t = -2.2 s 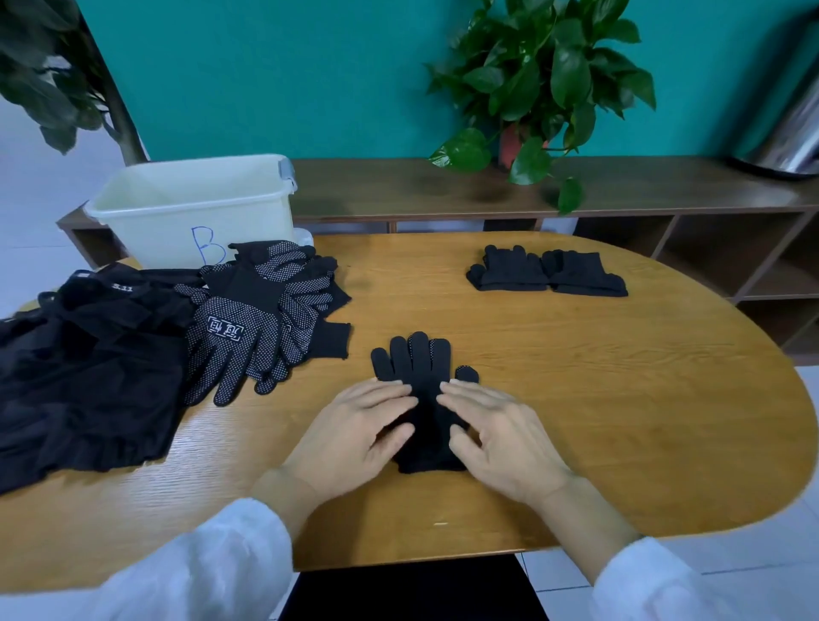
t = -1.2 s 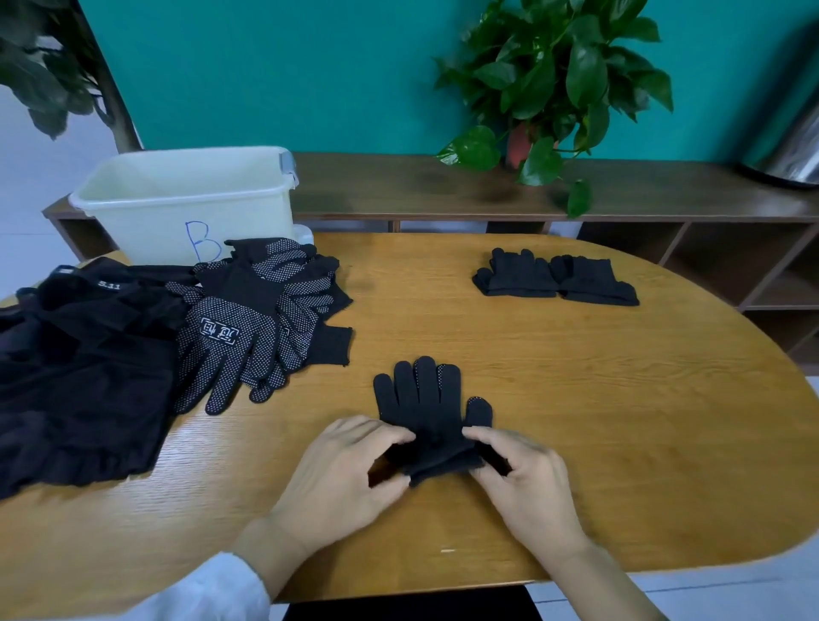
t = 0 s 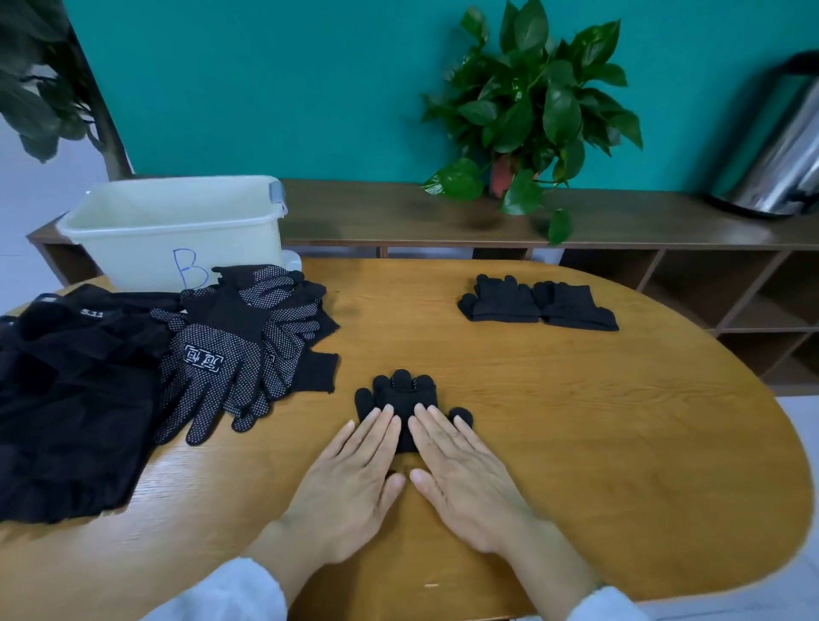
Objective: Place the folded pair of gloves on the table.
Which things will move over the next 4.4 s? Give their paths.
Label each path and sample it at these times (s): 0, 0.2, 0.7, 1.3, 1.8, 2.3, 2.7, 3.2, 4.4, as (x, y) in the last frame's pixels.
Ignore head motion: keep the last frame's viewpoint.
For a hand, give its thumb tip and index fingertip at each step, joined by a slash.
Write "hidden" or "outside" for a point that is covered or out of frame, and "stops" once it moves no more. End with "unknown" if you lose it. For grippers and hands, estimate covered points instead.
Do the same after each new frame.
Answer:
pair of black gloves: (404, 403) (409, 376) (414, 323) (427, 327) stops
black dotted work glove: (211, 355) (211, 355) (211, 355) (211, 355) (228, 358) (228, 363) (224, 331) (267, 333) (384, 351)
left hand: (400, 470)/(390, 427) (406, 429)/(395, 399) (416, 353)/(409, 318) (337, 379)/(341, 360) (215, 312)/(213, 287) (217, 318)/(213, 295) (202, 284)/(193, 297) (241, 260)/(227, 258) (360, 284)/(351, 283)
right hand: (410, 463)/(410, 409) (417, 420)/(415, 376) (421, 345)/(418, 316) (402, 379)/(401, 368) (243, 322)/(267, 301) (246, 323)/(255, 317) (258, 280)/(262, 280) (307, 254)/(315, 256) (407, 288)/(430, 292)

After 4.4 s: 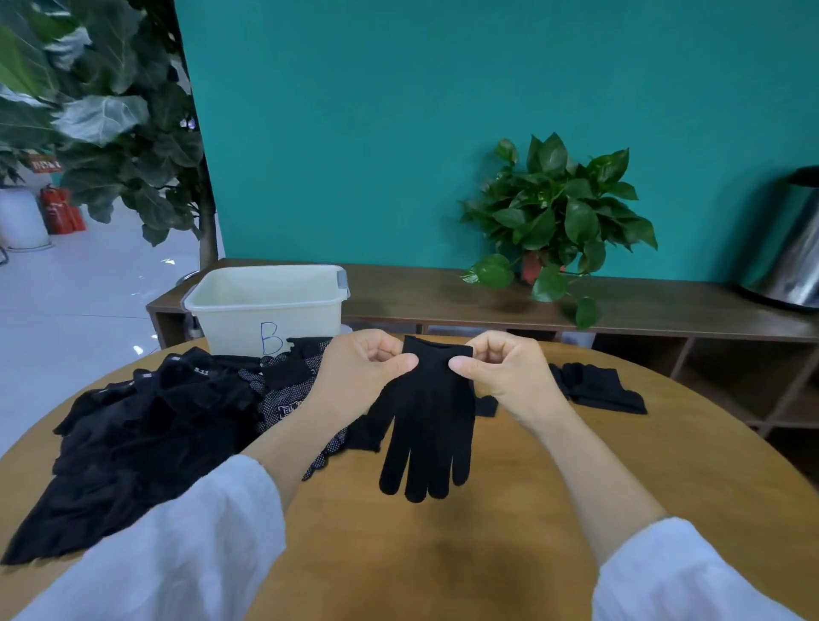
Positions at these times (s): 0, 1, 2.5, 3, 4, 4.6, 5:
black dotted work glove: (430, 412) (444, 505) (438, 523) stops
black dotted work glove: (292, 403) (292, 403) (292, 403) (298, 412) (303, 398) (354, 385) (373, 384)
left hand: (414, 359)/(407, 357) (410, 564)/(420, 559) (276, 398)/(271, 373) (284, 377)/(268, 350) (290, 352)/(290, 353) (342, 340)/(343, 352) (366, 343)/(378, 341)
right hand: (450, 364)/(467, 368) (466, 578)/(465, 565) (376, 409)/(372, 395) (299, 370)/(310, 355) (323, 358)/(325, 356) (368, 344)/(367, 347) (389, 358)/(377, 347)

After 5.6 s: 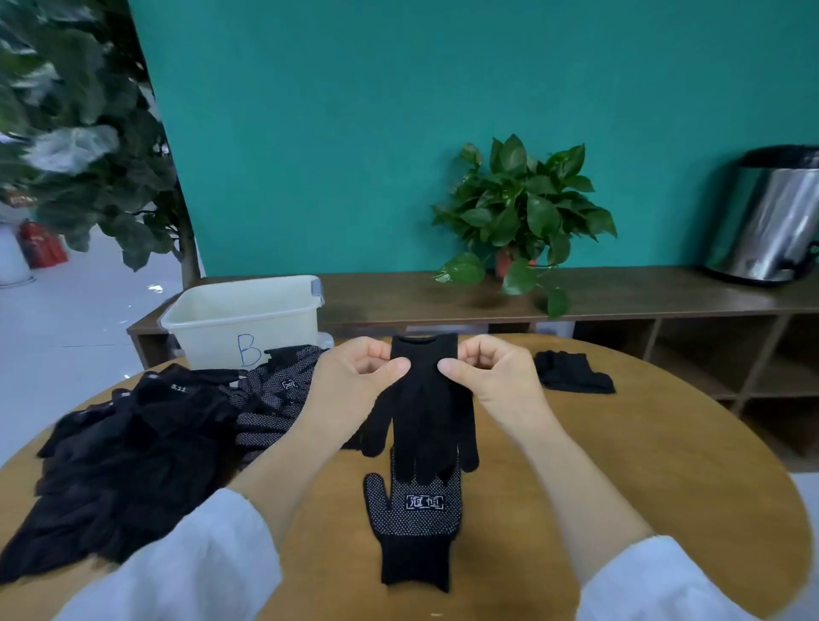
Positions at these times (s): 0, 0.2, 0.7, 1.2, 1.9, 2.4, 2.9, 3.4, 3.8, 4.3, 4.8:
black dotted work glove: (426, 403) (466, 407) (518, 427) (531, 507) (526, 514) stops
black dotted work glove: (271, 429) (271, 429) (271, 429) (271, 429) (271, 429) (271, 429) (271, 429) (271, 429) (293, 426) (288, 439) (275, 490)
left hand: (404, 363)/(399, 364) (444, 365)/(439, 367) (504, 428)/(507, 419) (511, 555)/(522, 555) (529, 514)/(507, 458) (533, 540)/(511, 484) (460, 511)/(446, 444) (336, 486)/(333, 460) (339, 456)/(338, 434) (305, 493)/(307, 486) (256, 562)/(273, 544)
right hand: (439, 365)/(457, 370) (479, 369)/(495, 372) (538, 429)/(548, 425) (570, 563)/(561, 548) (540, 488)/(524, 446) (536, 514)/(525, 466) (504, 493)/(499, 474) (388, 450)/(386, 441) (353, 434)/(339, 410) (324, 469)/(323, 465) (292, 595)/(290, 586)

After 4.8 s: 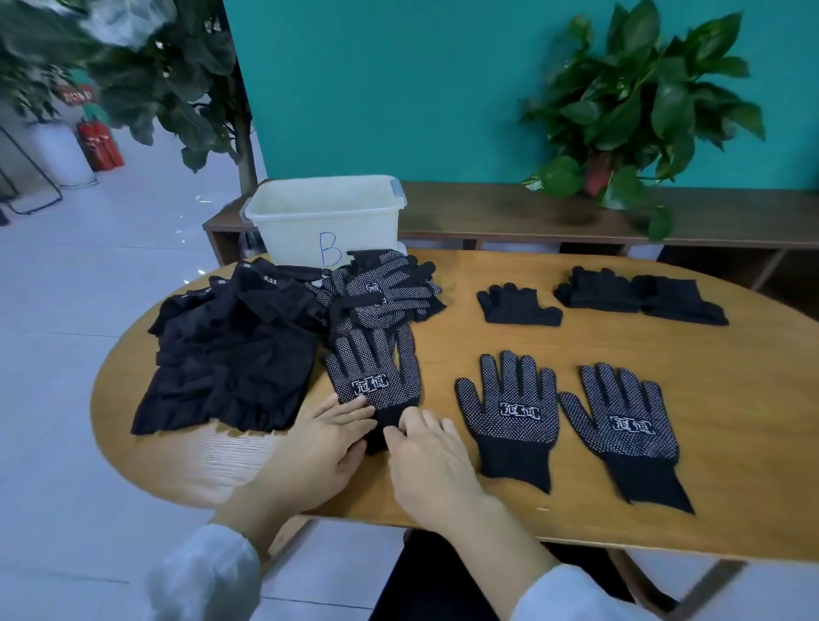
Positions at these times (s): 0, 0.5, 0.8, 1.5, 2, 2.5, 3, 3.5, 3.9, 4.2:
black dotted work glove: (375, 383) (372, 388) (372, 399) (393, 386) (458, 300) (569, 285) (651, 338) (664, 304) (644, 311) (645, 348)
left hand: (362, 443)/(371, 431) (374, 455)/(375, 438) (363, 449)/(367, 445) (377, 347)/(356, 372) (437, 239)/(445, 263) (602, 256)/(600, 222) (644, 281)/(658, 275) (650, 261)/(638, 259) (630, 276)/(619, 273) (627, 313)/(619, 309)
right hand: (397, 475)/(396, 467) (395, 449)/(393, 421) (392, 448)/(383, 414) (407, 342)/(420, 351) (496, 244)/(500, 254) (591, 236)/(567, 225) (685, 288)/(679, 285) (695, 272)/(703, 273) (670, 286)/(679, 288) (668, 319)/(683, 332)

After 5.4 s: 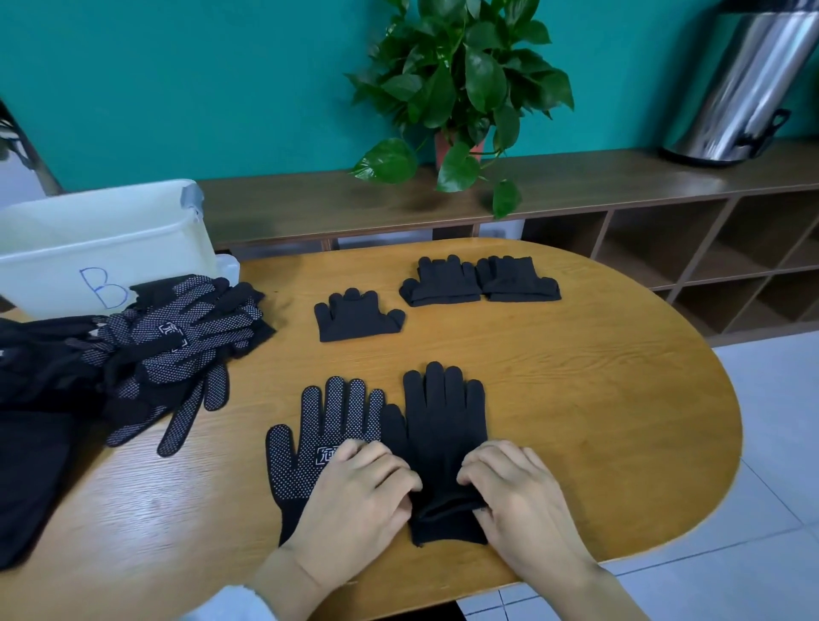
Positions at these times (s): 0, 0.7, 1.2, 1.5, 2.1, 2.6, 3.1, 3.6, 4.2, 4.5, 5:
black dotted work glove: (443, 448) (449, 452) (450, 452) (450, 452) (467, 438) (471, 444) (469, 441) (478, 453) (487, 408) (487, 405) (490, 401)
left hand: (403, 491)/(417, 491) (411, 494)/(425, 497) (413, 498)/(433, 509) (421, 431)/(441, 402) (465, 420)/(452, 368) (458, 501)/(442, 417) (472, 524)/(468, 501) (468, 539)/(473, 502) (464, 419)/(453, 391) (462, 423)/(453, 398) (504, 466)/(487, 396)
right hand: (488, 520)/(465, 490) (494, 530)/(467, 498) (506, 500)/(470, 487) (484, 433)/(465, 410) (473, 415)/(472, 366) (505, 464)/(493, 404) (489, 495)/(484, 451) (511, 504)/(489, 458) (511, 413)/(518, 399) (502, 416)/(514, 403) (506, 450)/(498, 392)

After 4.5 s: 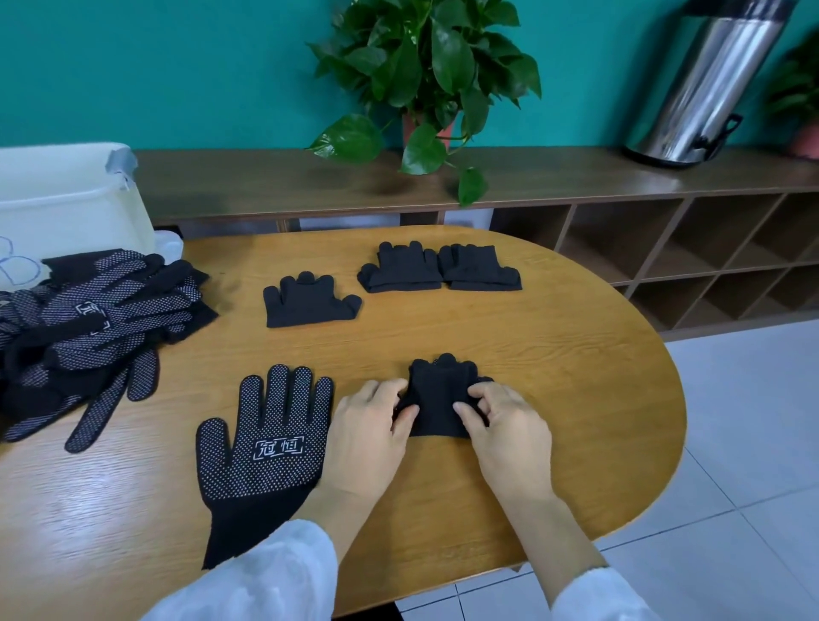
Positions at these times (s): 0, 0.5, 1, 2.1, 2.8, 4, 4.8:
pair of black gloves: (307, 302) (307, 302) (307, 302) (307, 302) (307, 302) (304, 318) (310, 290)
black dotted work glove: (442, 402) (443, 401) (440, 400) (427, 373) (304, 243) (302, 288) (310, 263)
black dotted work glove: (442, 394) (443, 391) (442, 391) (427, 370) (303, 240) (301, 281) (309, 258)
left hand: (415, 413)/(406, 387) (453, 458)/(440, 385) (429, 431)/(431, 380) (390, 375)/(411, 353) (264, 286)/(285, 237) (287, 325)/(297, 310) (295, 299)/(299, 277)
right hand: (457, 406)/(469, 393) (456, 441)/(453, 381) (451, 438)/(451, 394) (456, 396)/(438, 356) (346, 284)/(317, 235) (319, 338)/(314, 300) (339, 303)/(323, 277)

